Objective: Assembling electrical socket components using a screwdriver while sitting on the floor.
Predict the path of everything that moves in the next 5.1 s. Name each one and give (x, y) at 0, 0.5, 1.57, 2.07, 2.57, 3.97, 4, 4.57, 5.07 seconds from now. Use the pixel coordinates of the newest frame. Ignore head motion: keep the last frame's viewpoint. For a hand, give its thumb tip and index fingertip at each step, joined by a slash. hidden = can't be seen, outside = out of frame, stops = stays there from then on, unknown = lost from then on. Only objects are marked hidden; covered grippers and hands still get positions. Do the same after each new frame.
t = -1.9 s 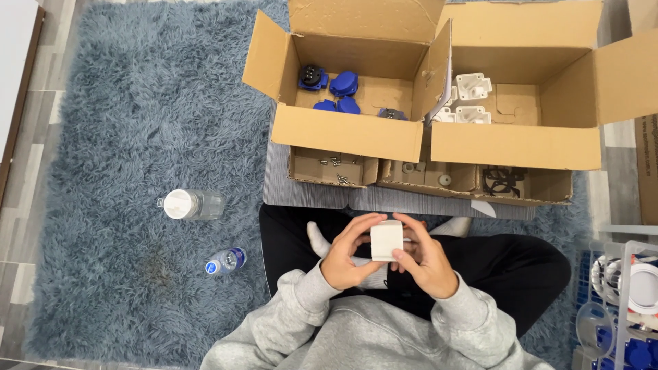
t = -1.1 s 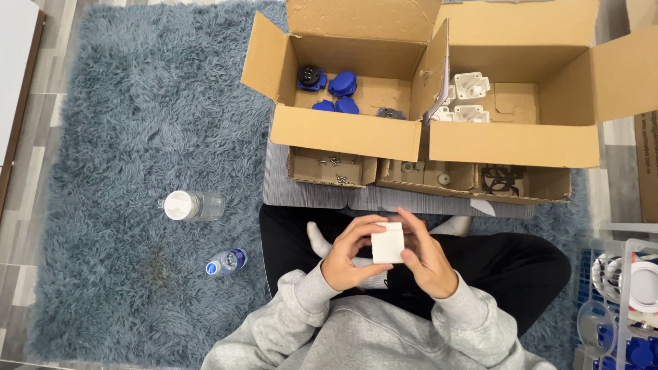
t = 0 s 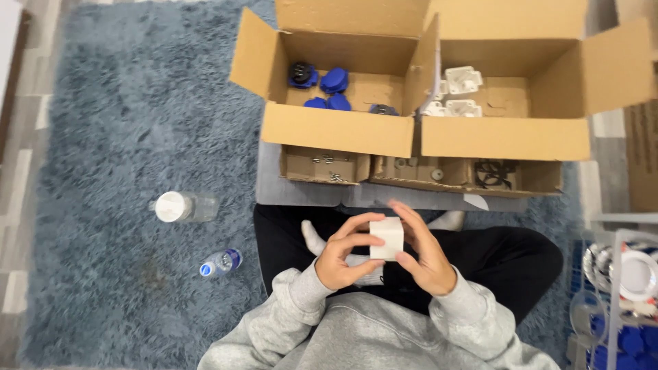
white plastic socket housing: (387, 238) (481, 135) (505, 90) stops
left hand: (385, 262)/(385, 243) (355, 223)/(359, 211) (353, 221)/(357, 227) (354, 219)/(357, 225) (360, 218)/(364, 218) (373, 229)/(377, 232) (374, 229)/(377, 233) (353, 219)/(356, 227) (395, 252)/(400, 246)
right hand: (398, 255)/(393, 208) (479, 165)/(509, 116) unknown

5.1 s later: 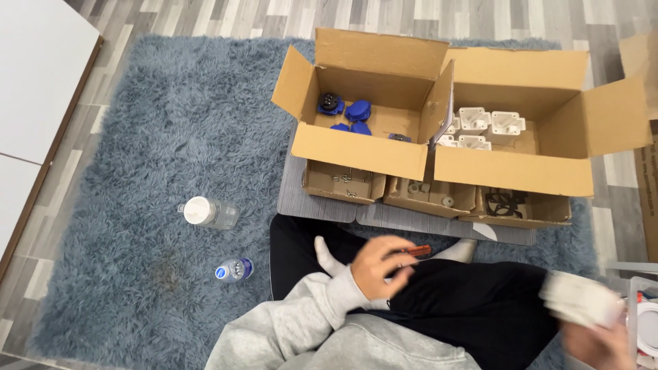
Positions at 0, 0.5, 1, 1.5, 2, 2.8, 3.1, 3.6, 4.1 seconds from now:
white socket with blue cover: (581, 300) (416, 257) (398, 226) stops
left hand: (407, 268)/(413, 260) (393, 268)/(412, 253) (392, 239)/(396, 215) (394, 225)/(400, 213) (403, 226)/(394, 215) (393, 226)/(402, 219) (402, 223)/(399, 215) (391, 225)/(409, 224) (410, 230)/(406, 215)
right hand: (581, 326)/(588, 286) (437, 252)/(418, 242) (398, 242)/(410, 214) stops

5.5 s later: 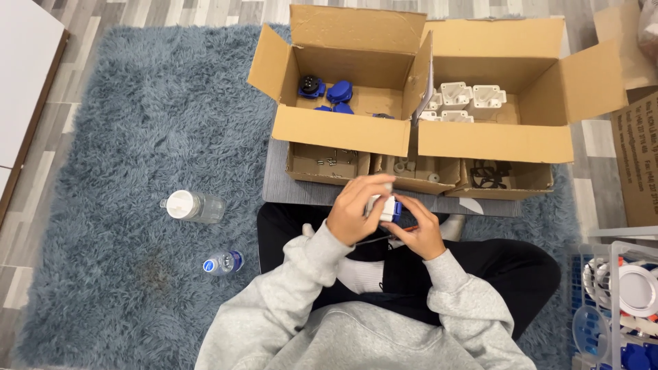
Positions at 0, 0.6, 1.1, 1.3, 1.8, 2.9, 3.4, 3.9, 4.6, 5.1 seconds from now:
orange-handled screwdriver: (391, 235) (391, 235) (391, 235) (392, 233) (394, 236) (464, 233) (457, 227) (458, 230) (452, 233) (453, 232)
left hand: (388, 191)/(388, 195) (402, 205)/(400, 201) (394, 213)/(395, 196) (394, 214)/(394, 197) (392, 213)/(392, 195) (389, 210)/(390, 190) (390, 211)/(389, 191) (389, 212)/(388, 191) (386, 219)/(388, 196) (384, 219)/(387, 197)
right hand: (384, 221)/(396, 196) (385, 218)/(396, 197) (392, 244)/(408, 246) (383, 247)/(390, 231) (400, 241)/(395, 226) (504, 246)/(507, 239) (497, 237)/(501, 233) (493, 233)/(490, 232) (489, 242)/(480, 234) (479, 247)/(484, 236)

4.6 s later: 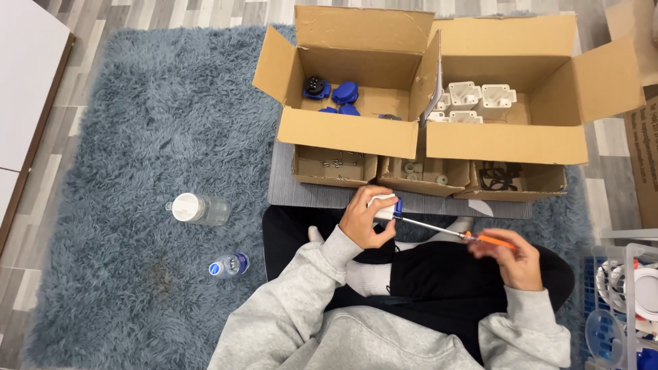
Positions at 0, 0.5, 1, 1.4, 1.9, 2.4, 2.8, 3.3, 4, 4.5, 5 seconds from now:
right hand: (497, 244)/(487, 235) (486, 249)/(492, 238) (487, 239)/(488, 232) (491, 233)/(484, 230) (495, 235)/(485, 232) (487, 245)/(489, 229) (488, 242)/(494, 230) (491, 237)/(493, 225) (485, 241)/(489, 227) (484, 233)/(487, 222) (483, 234)/(487, 226)

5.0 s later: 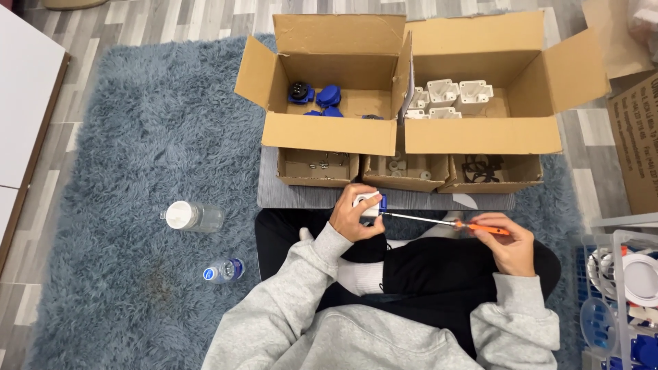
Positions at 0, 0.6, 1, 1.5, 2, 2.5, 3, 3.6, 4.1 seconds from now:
orange-handled screwdriver: (451, 223) (451, 223) (450, 223) (452, 221) (457, 221) (462, 222) (465, 217) (470, 227) (464, 232)
left hand: (379, 212)/(381, 196) (380, 212)/(381, 196) (383, 212)/(382, 194) (383, 210)/(382, 193) (388, 207)/(395, 201) (344, 176)/(345, 177) (380, 212)/(376, 196) (379, 219)/(383, 192) (380, 218)/(385, 208)
right hand: (476, 229)/(479, 220) (473, 230)/(478, 219) (474, 227)/(474, 219) (476, 229)/(480, 219) (482, 228)/(487, 220) (486, 229)/(491, 221) (498, 231)/(498, 221) (512, 237)/(514, 229) (504, 238)/(507, 232)

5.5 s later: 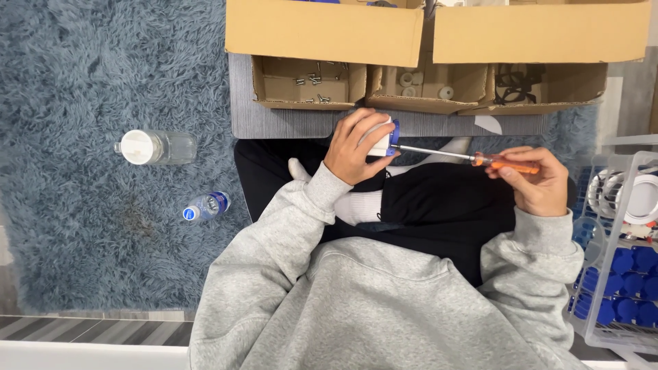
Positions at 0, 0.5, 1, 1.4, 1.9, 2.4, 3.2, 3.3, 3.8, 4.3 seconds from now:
right hand: (503, 172)/(513, 160) (509, 155)/(507, 156) (512, 151)/(500, 153) (502, 168)/(508, 155) (498, 166)/(504, 155) (502, 159)/(505, 147) (498, 165)/(503, 145) (506, 151)/(495, 150) (496, 167)/(502, 151) (497, 173)/(506, 160)

